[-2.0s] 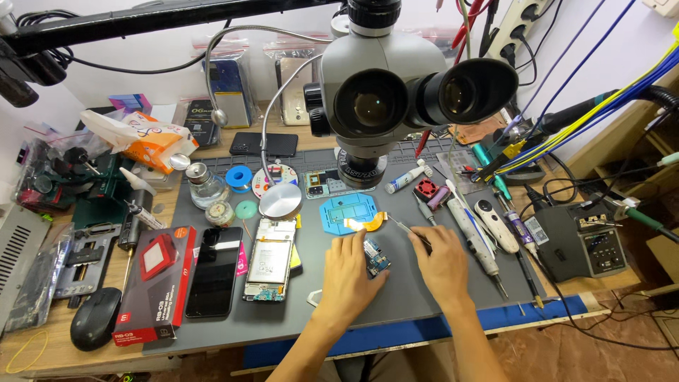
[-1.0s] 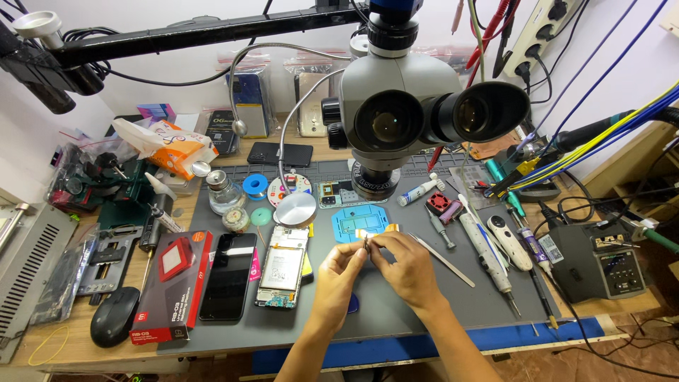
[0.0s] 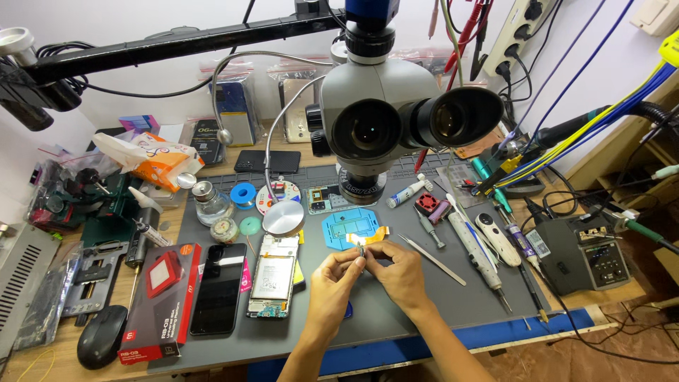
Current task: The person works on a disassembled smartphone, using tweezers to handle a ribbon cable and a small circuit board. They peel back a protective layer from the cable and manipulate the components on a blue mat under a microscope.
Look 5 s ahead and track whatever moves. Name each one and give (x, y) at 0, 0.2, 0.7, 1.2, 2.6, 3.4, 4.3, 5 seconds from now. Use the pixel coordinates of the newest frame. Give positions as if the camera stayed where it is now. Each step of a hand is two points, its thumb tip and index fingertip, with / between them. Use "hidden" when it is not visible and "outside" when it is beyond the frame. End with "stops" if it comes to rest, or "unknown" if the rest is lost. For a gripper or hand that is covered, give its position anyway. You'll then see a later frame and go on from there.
small circuit board: (362, 251) (360, 252) (349, 253) (343, 257) (380, 250) (348, 234) (369, 249) (370, 246)
left hand: (362, 260)/(361, 253) (359, 261)/(358, 253) (342, 258)/(343, 252) (323, 256)/(345, 242) (266, 307)/(246, 289) (298, 288)/(255, 259) (295, 288)/(249, 253) (304, 287)/(261, 253)
right hand: (363, 253)/(363, 251) (363, 254)/(361, 250) (369, 233)/(367, 242) (376, 215)/(373, 218) (385, 266)/(391, 237) (356, 246)/(360, 222) (376, 264)/(380, 236) (374, 262)/(381, 232)

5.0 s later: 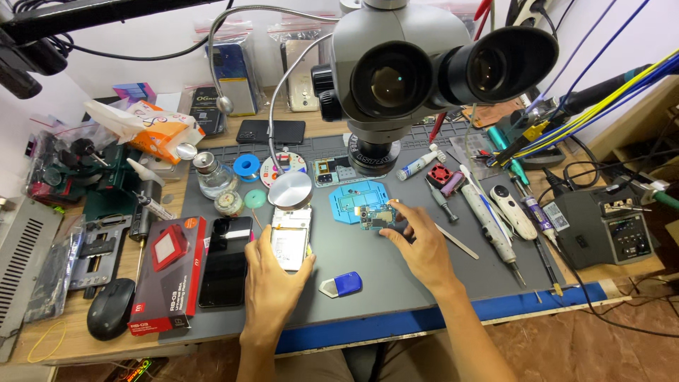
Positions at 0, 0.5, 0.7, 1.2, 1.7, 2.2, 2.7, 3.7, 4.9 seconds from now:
left hand: (312, 259)/(267, 226) (350, 235)/(352, 220) (353, 233)/(359, 222) (353, 232)/(362, 218) (354, 234)/(362, 217) (357, 234)/(366, 218) (365, 239)/(373, 220) (356, 236)/(365, 221) (377, 233)/(388, 223)
right hand: (383, 234)/(390, 203) (379, 239)/(389, 209) (377, 242)/(386, 211) (383, 239)/(386, 207) (384, 237)/(389, 205) (377, 237)/(377, 224) (394, 226)/(392, 225) (400, 223)/(397, 221) (418, 236)/(416, 221)

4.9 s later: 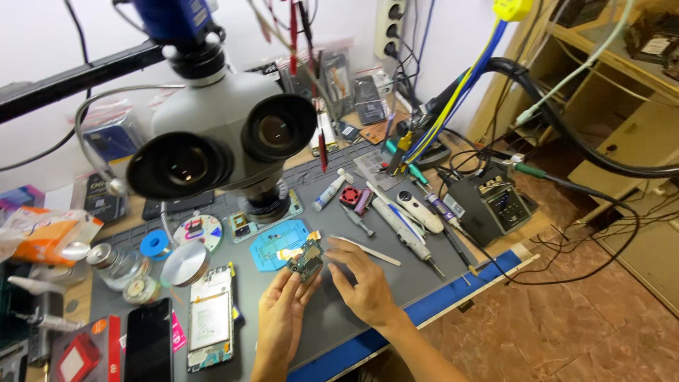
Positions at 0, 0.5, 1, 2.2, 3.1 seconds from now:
small circuit board: (307, 260) (353, 248) (358, 242) (349, 275) (349, 275)
bundle of yellow and blue power leads: (418, 149) (418, 149) (436, 131) (400, 203) (355, 240)
left hand: (297, 275)/(308, 260) (346, 259)/(351, 242) (353, 257)/(355, 237) (329, 293)/(315, 279) (187, 344)/(135, 349)
right hand: (332, 266)/(326, 253) (423, 222)/(418, 210) (427, 135)/(427, 123) (387, 230)/(399, 190) (301, 306)/(300, 277)

